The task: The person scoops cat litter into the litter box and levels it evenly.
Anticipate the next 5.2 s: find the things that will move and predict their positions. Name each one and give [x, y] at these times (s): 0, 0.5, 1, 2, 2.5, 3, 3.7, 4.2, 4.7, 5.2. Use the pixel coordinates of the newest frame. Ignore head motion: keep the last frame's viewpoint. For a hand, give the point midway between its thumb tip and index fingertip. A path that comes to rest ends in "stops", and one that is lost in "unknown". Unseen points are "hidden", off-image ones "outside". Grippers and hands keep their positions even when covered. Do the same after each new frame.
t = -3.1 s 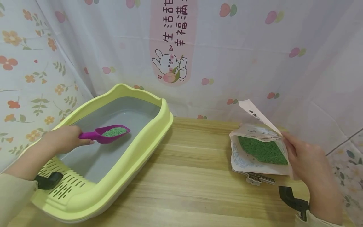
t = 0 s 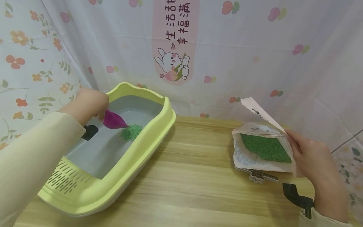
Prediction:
purple plastic scoop: [129, 115] [136, 107] [169, 103] [233, 151] [237, 149] [243, 152] [245, 155] [252, 153] [258, 153] [259, 150]

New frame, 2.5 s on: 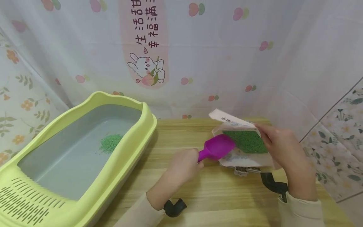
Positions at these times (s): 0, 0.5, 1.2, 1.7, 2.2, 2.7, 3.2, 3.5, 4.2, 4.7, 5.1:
purple plastic scoop: [217, 148] [223, 150] [226, 152] [232, 149] [238, 148] [240, 146] [240, 144] stops
left hand: [200, 165] [209, 162] [219, 160] [227, 156] [233, 156] [236, 155] [236, 153] [239, 154] [237, 152] stops

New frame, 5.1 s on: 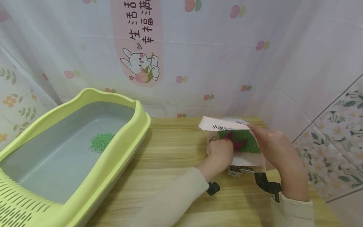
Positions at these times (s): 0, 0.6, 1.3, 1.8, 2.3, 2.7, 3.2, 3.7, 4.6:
purple plastic scoop: [235, 143] [234, 141] [233, 141] [234, 139] [232, 139] [228, 140] [219, 152] [199, 158] [165, 140]
left hand: [229, 153] [227, 153] [228, 153] [224, 154] [217, 152] [211, 156] [199, 169] [178, 177] [138, 165]

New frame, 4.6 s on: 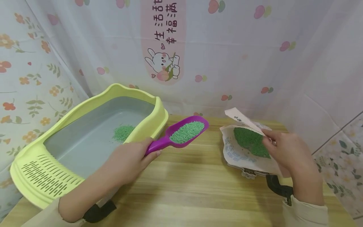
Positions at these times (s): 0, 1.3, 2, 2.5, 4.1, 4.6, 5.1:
purple plastic scoop: [182, 134] [108, 116] [105, 135] [105, 136] hidden hidden hidden
left hand: [157, 154] [88, 135] [83, 148] [86, 148] unknown

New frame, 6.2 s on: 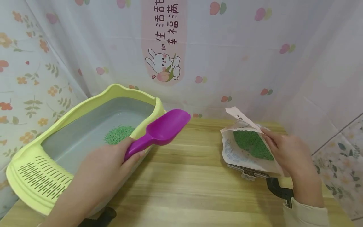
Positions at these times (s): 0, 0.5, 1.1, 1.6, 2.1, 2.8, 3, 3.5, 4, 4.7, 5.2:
purple plastic scoop: [163, 130] [203, 149] [222, 156] [227, 154] [234, 151] [242, 148] [243, 147] [246, 144] [249, 143] stops
left hand: [139, 156] [183, 167] [206, 170] [219, 169] [230, 162] [239, 154] [241, 153] [245, 156] [247, 155] [243, 151] [239, 151]

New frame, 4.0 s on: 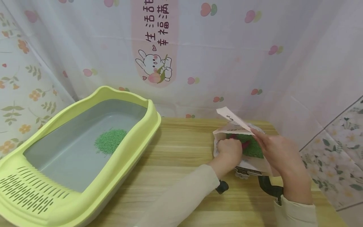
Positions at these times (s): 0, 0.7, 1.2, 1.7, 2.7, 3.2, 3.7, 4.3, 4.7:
purple plastic scoop: [241, 143] [240, 141] [239, 140] [238, 141] [236, 142] [232, 143] [228, 145] [223, 147] [210, 147]
left hand: [239, 154] [235, 150] [232, 151] [230, 149] [220, 151] [212, 154] [204, 157] [198, 159] [183, 163]

